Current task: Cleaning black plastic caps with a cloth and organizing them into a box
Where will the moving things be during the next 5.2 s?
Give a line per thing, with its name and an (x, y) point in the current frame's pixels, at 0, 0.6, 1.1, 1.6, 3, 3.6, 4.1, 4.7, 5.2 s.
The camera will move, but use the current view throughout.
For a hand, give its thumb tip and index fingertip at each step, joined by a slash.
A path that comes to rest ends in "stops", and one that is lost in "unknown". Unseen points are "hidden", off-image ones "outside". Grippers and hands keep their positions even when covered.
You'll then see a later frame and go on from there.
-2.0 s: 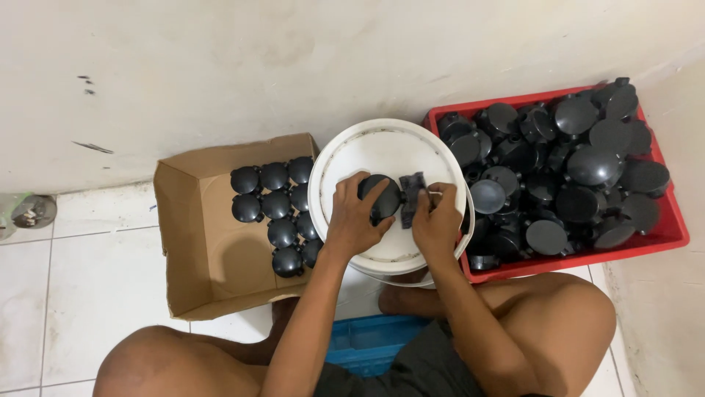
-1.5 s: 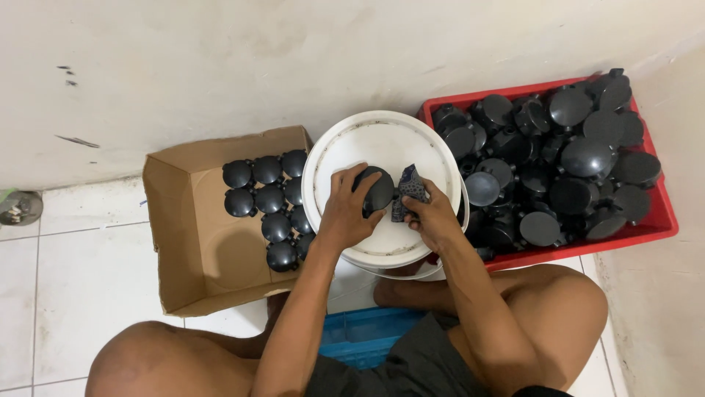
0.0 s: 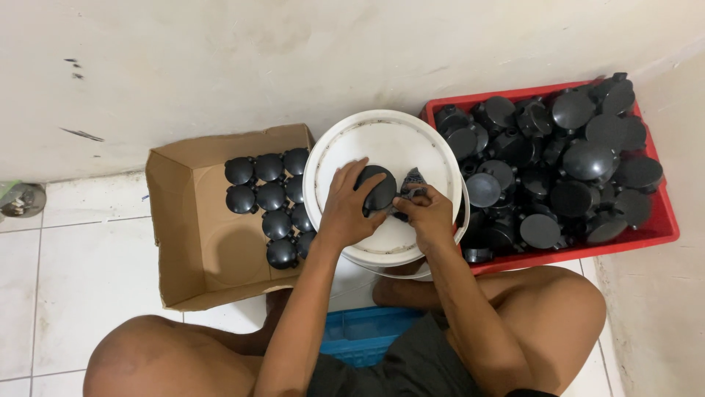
blue patterned cloth: (411, 189) (397, 171) (400, 177) (392, 170) (392, 185) (389, 172) (391, 164) stops
left hand: (386, 212)/(384, 175) (383, 209)/(376, 169) (385, 210)/(385, 177) (383, 206)/(383, 173) (364, 176)/(374, 161) (361, 178)/(369, 159) (375, 179)/(383, 158) (369, 179)/(377, 162) (372, 175)/(380, 154)
right hand: (392, 201)/(406, 187) (394, 218)/(386, 186) (414, 191)/(396, 176) (409, 189)/(398, 172) (392, 203)/(383, 186) (365, 215)/(376, 171) (377, 202)/(393, 161) (360, 217)/(376, 171) (372, 206)/(390, 163)

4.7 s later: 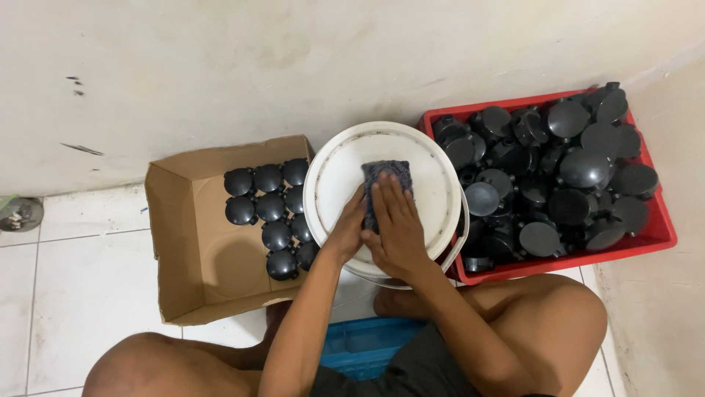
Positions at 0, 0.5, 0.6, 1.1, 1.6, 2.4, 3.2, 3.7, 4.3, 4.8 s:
black plastic cap: (373, 194) (373, 193) (372, 193) (372, 193) (380, 194) (396, 188) (332, 168) (222, 227) (244, 249) (246, 239)
blue patterned cloth: (386, 182) (383, 179) (386, 184) (386, 174) (405, 182) (423, 200) stops
left hand: (367, 193)/(375, 175) (369, 189)/(377, 168) (365, 189)/(372, 169) (371, 189)/(376, 169) (358, 184)/(369, 166) (363, 188)/(379, 187) (310, 176)/(302, 164) (210, 233)/(204, 228) (236, 253)/(230, 250) (240, 243)/(234, 245)
right hand: (358, 232)/(373, 185) (370, 220)/(387, 177) (362, 233)/(375, 188) (372, 221)/(386, 176) (398, 218)/(407, 182) (417, 206)/(422, 190) (351, 183)/(357, 167) (235, 235)/(238, 225) (250, 264)/(259, 253) (246, 257)/(254, 245)

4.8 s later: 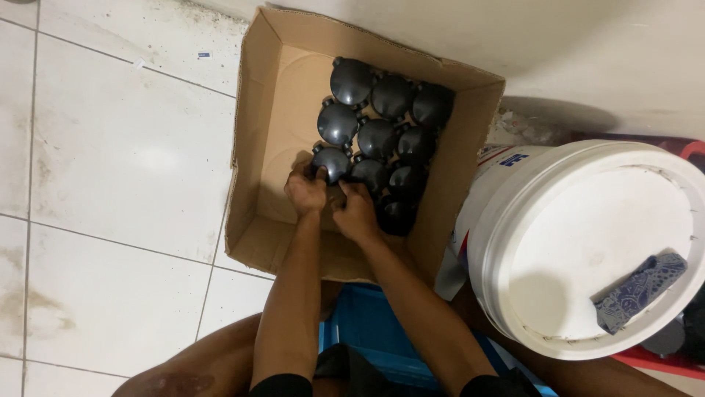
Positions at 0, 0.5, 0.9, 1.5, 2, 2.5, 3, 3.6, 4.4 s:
black plastic cap: (664, 289) (664, 289) (664, 289) (664, 289) (664, 289) (664, 289) (672, 297) (681, 305) outside
left hand: (322, 166)/(311, 162) (318, 163)/(309, 156) (323, 141)/(310, 114) (308, 149)/(303, 148) (339, 155)/(327, 144) (605, 258)/(591, 203) outside (680, 290)/(694, 259) outside
right hand: (332, 198)/(341, 180) (336, 204)/(340, 183) (344, 197)/(347, 181) (344, 199)/(347, 184) (368, 202)/(371, 182) (569, 290)/(599, 249) outside (694, 339)/outside outside

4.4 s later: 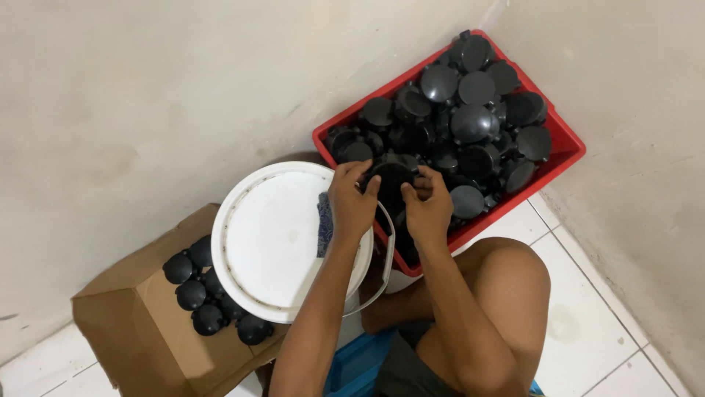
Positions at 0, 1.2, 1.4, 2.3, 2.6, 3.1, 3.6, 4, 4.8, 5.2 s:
blue patterned cloth: (325, 224) (332, 219) (329, 210) (281, 253) (276, 238) (284, 233) (296, 236) (276, 237) (292, 244) (277, 240)
black plastic cap: (391, 184) (272, 253) (271, 259) hidden hidden (264, 262) stops
left hand: (377, 178)/(371, 161) (260, 261)/(248, 252) (287, 277)/(243, 240) (273, 281)/(245, 238) (280, 280)/(231, 237) (286, 279)/(236, 235) (284, 284)/(234, 236) (281, 282)/(236, 236) stops
right hand: (408, 184)/(419, 167) (337, 260)/(329, 243) (335, 232)/(334, 225) (293, 273)/(276, 261) (272, 270)/(265, 236) (279, 276)/(276, 236) (295, 283)/(288, 246) (269, 300)/(260, 260) (286, 301)/(280, 259) (269, 311)/(260, 267)

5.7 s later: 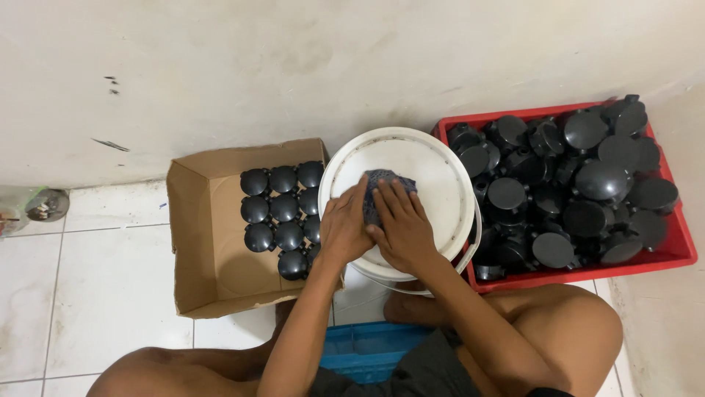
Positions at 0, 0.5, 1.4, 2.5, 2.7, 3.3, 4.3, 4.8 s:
blue patterned cloth: (387, 189) (396, 196) (378, 190) (411, 209) (413, 218) (391, 189) (382, 201) (374, 190)
left hand: (375, 230)/(363, 174) (382, 233)/(364, 174) (373, 225)/(365, 178) (392, 232)/(376, 190) (393, 232)/(376, 186) (383, 221)/(377, 187) (366, 222)/(369, 178) (371, 230)/(366, 175)
right hand: (366, 227)/(375, 191) (384, 226)/(395, 193) (370, 203)/(375, 186) (413, 219)/(419, 208) (411, 226)/(420, 213) (376, 218)/(382, 185) (371, 221)/(376, 188) (370, 196)/(381, 187)

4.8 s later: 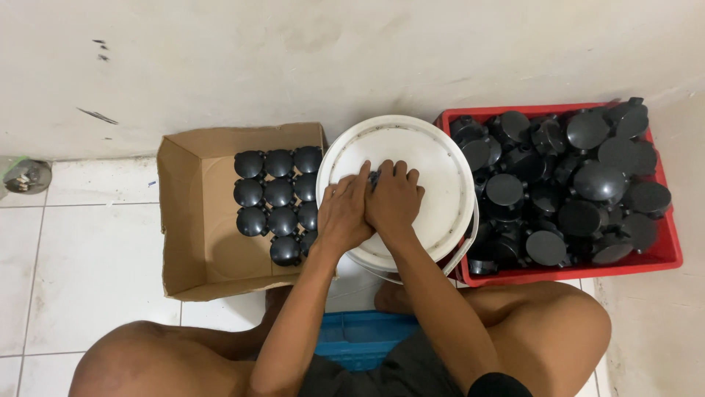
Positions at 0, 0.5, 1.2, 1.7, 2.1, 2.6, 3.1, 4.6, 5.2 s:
blue patterned cloth: (374, 179) (377, 180) (380, 190) (384, 186) (392, 189) (386, 182) (395, 195) (431, 219) (421, 216)
black plastic cap: hidden hidden hidden (377, 198) (379, 195) (380, 199) (382, 203) (399, 189) (398, 187)
left hand: (370, 219)/(368, 162) (369, 214)/(362, 161) (369, 214)/(367, 161) (370, 215)/(369, 159) (376, 215)/(366, 162) (371, 212)/(366, 161) (381, 223)/(379, 175) (389, 214)/(382, 170) (390, 213)/(380, 169)
right hand: (370, 184)/(382, 176) (368, 192)/(385, 168) (378, 199)/(381, 169) (382, 192)/(397, 165) (387, 217)/(386, 185) (365, 209)/(365, 180) (387, 221)/(382, 185) (433, 209)/(429, 201) (422, 213)/(436, 192)

